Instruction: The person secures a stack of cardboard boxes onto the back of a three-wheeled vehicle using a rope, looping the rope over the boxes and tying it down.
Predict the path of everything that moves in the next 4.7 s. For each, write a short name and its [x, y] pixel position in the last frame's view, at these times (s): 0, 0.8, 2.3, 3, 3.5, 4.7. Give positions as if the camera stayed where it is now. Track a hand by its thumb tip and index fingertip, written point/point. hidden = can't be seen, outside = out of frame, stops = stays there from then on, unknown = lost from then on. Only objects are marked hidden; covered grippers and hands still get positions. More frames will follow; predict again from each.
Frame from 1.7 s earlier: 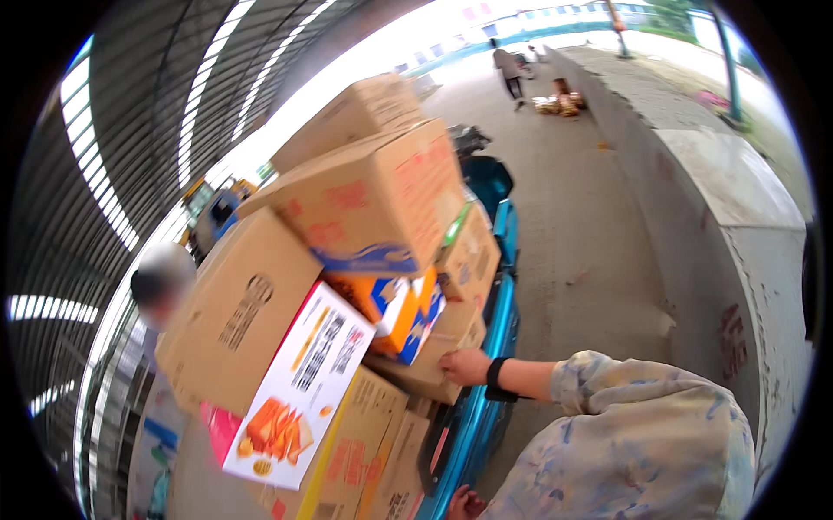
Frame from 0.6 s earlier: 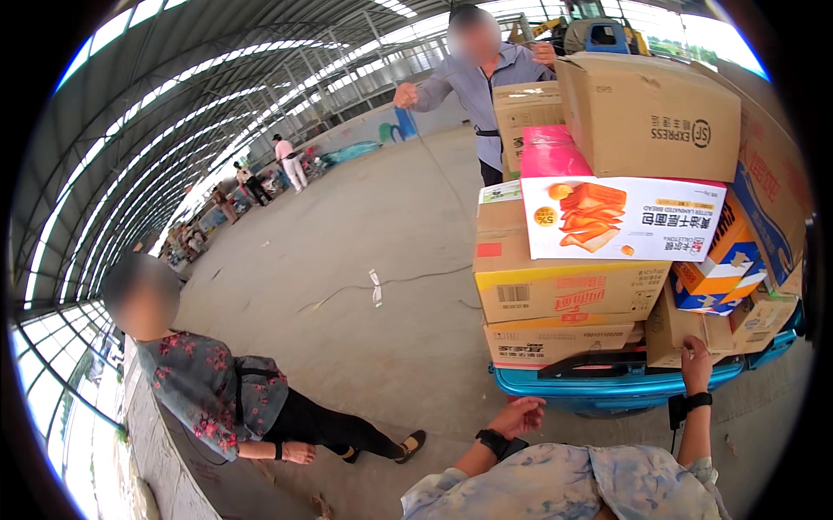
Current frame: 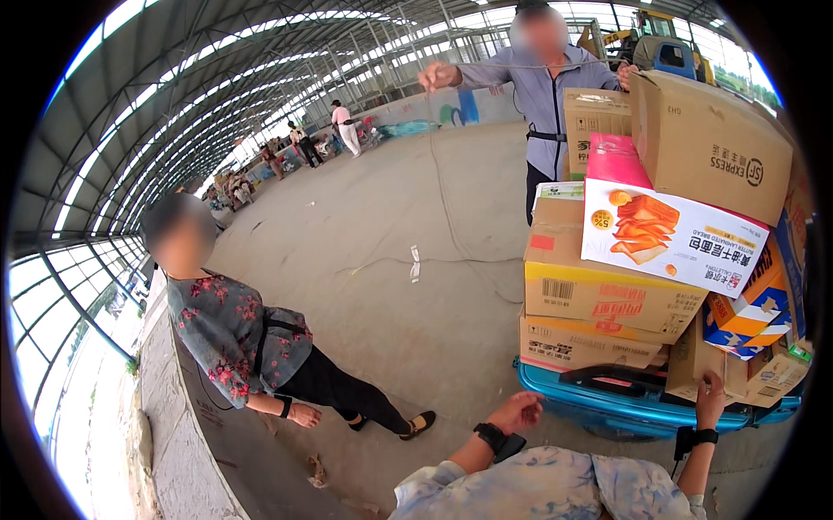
gray-brown twisted rope: [445, 214] [416, 157] [714, 206] [692, 259] [663, 261] [646, 241]
left hand: [531, 394]/[538, 394] [442, 181]/[410, 166] [768, 280]/[775, 260] [722, 341]/[728, 327] [696, 335]/[699, 320] [658, 292]/[659, 293]

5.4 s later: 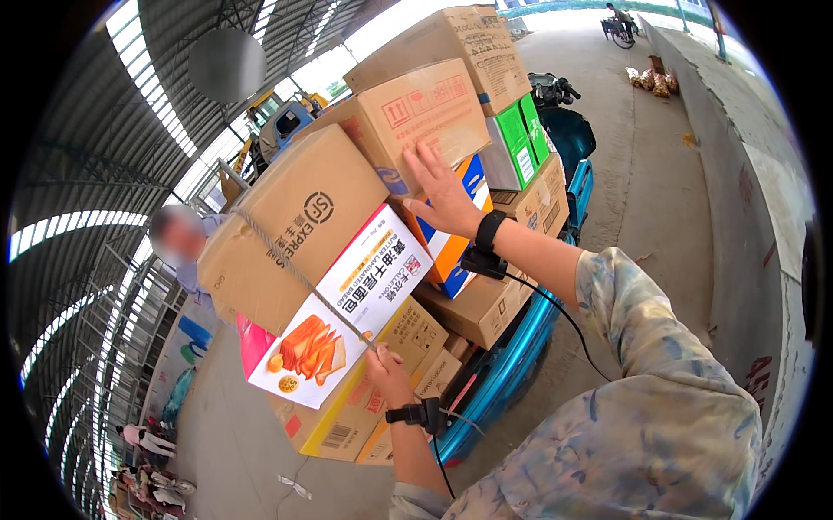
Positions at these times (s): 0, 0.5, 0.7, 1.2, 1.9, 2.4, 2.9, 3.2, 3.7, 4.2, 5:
gray-brown twisted rope: [341, 318] [339, 319] [350, 309] [369, 344] [412, 393] [416, 372] [414, 367] [414, 371] [432, 350] [434, 341] [425, 343]
left hand: [380, 348]/[389, 348] [383, 348]/[390, 346] [388, 341]/[396, 340] [382, 346]/[394, 346] [431, 407]/[428, 411] [446, 395]/[442, 394] [452, 387]/[447, 381] [458, 392]/[449, 389] [467, 391]/[454, 385] stops
right hand: [409, 201]/[409, 153] [412, 202]/[406, 159] [431, 215]/[426, 178] [436, 396]/[421, 384] [466, 432]/[476, 438] [447, 426]/[446, 433] [458, 428]/[447, 423] [475, 402]/[471, 406] [475, 393]/[469, 389] [471, 397]/[463, 392] [499, 401]/[506, 405]

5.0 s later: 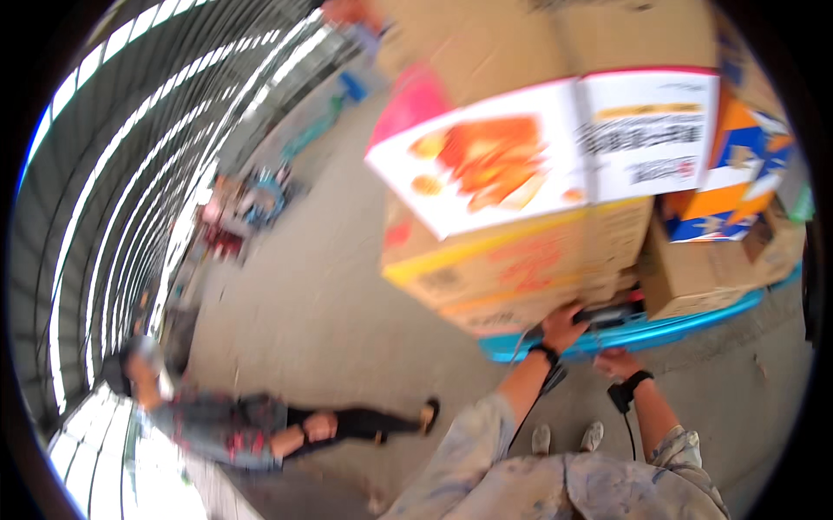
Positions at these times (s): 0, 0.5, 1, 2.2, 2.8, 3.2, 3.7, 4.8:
gray-brown twisted rope: [592, 240] [581, 226] [610, 253] [594, 320] [601, 315] [633, 371] [771, 343] hidden
left hand: [586, 325]/[580, 307] [580, 306]/[578, 295] [592, 300]/[587, 288] [609, 388]/[609, 385] [618, 394]/[614, 392] [664, 406]/[663, 402] [742, 360]/[739, 365] unknown
right hand: [597, 359]/[597, 367] [627, 378]/[614, 388] [636, 398]/[614, 405] [581, 469]/[575, 477] [602, 476]/[596, 474] [704, 464]/[710, 454] unknown

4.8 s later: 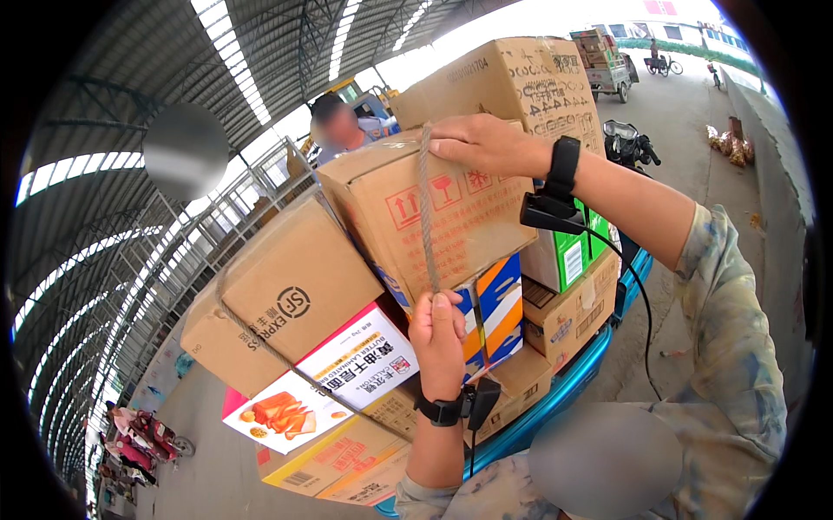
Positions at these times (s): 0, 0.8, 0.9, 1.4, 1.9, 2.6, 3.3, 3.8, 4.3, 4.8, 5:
gray-brown twisted rope: [429, 253] [436, 228] [441, 231] [451, 251] [467, 247] [473, 247] [492, 263] [482, 376] [456, 454] [434, 451] [426, 442]
left hand: [439, 296]/[455, 304] [441, 287]/[457, 295] [446, 284]/[462, 293] [457, 297]/[475, 304] [470, 293]/[486, 300] [476, 298]/[488, 309] [497, 309]/[507, 323] [431, 423]/[432, 411] [456, 468]/[434, 462] [443, 456]/[439, 452] [429, 454]/[433, 450]
right hand: [438, 142]/[427, 136] [459, 148]/[443, 118] [479, 157]/[466, 129] [537, 242]/[521, 219] [535, 243]/[521, 212] [529, 266]/[510, 243] [478, 417]/[464, 427] [479, 413]/[485, 424] [468, 424]/[479, 442] [445, 409]/[440, 430] [445, 401]/[433, 418]

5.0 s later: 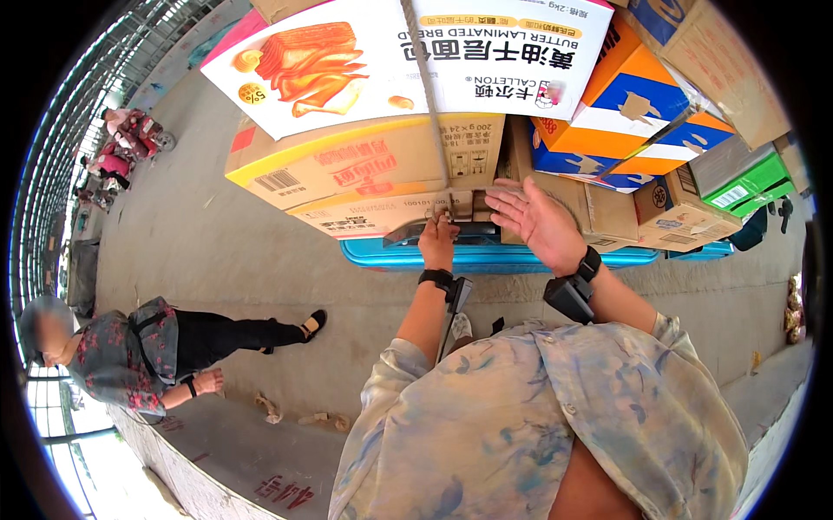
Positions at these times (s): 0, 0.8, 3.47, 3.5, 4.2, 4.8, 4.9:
gray-brown twisted rope: [446, 201] [460, 193] [460, 174] [461, 173] [425, 186] [416, 199] [408, 192]
left hand: [441, 217]/[446, 214] [450, 212]/[454, 212] [476, 225]/[471, 223] [476, 226]/[471, 224] [476, 219]/[467, 223] [478, 228]/[475, 226] [470, 235]/[469, 233]
right hand: [532, 177]/[499, 185] [478, 194]/[466, 208] [472, 229]/[457, 220] [471, 232]/[455, 221] [469, 227]/[459, 235] [489, 251]/[479, 250] [485, 252]/[472, 250]

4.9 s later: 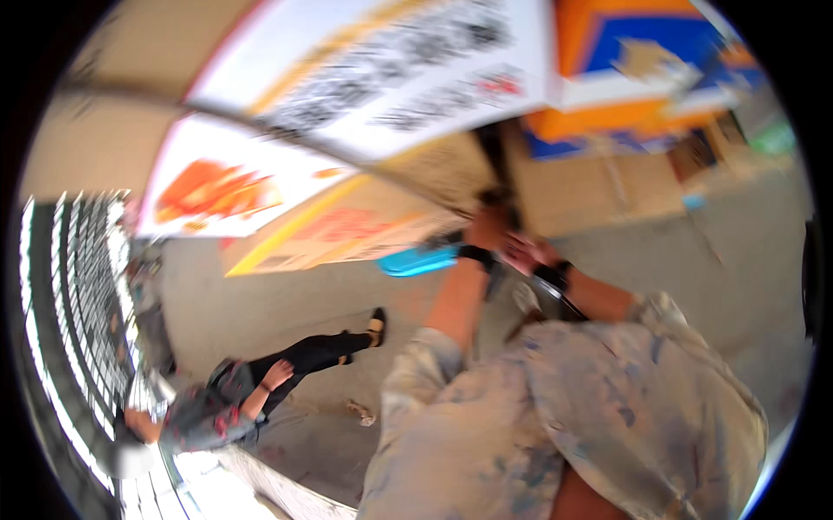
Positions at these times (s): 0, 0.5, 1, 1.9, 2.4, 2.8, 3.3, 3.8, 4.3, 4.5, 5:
gray-brown twisted rope: [423, 192] [451, 177] [458, 171] [478, 213] [505, 225] [484, 236] [473, 245] [468, 205] [481, 166] [481, 159] [480, 150]
left hand: [502, 220]/[500, 217] [518, 206]/[514, 204] [520, 202]/[517, 202] [505, 282]/[504, 278] [517, 315]/[529, 308] [482, 310]/[489, 300] [495, 244]/[496, 243] [467, 225]/[476, 226] [474, 210]/[479, 201] [476, 204]/[483, 200] [473, 209]/[476, 202]
right hand: [521, 234]/[508, 233] [513, 228]/[506, 226] [501, 225]/[493, 227] [548, 324]/[552, 323] [530, 337]/[537, 341] [473, 356]/[475, 358] [478, 371]/[473, 383] [515, 259]/[509, 246] [496, 213]/[494, 205] [499, 201]/[496, 192] [484, 210]/[476, 203]

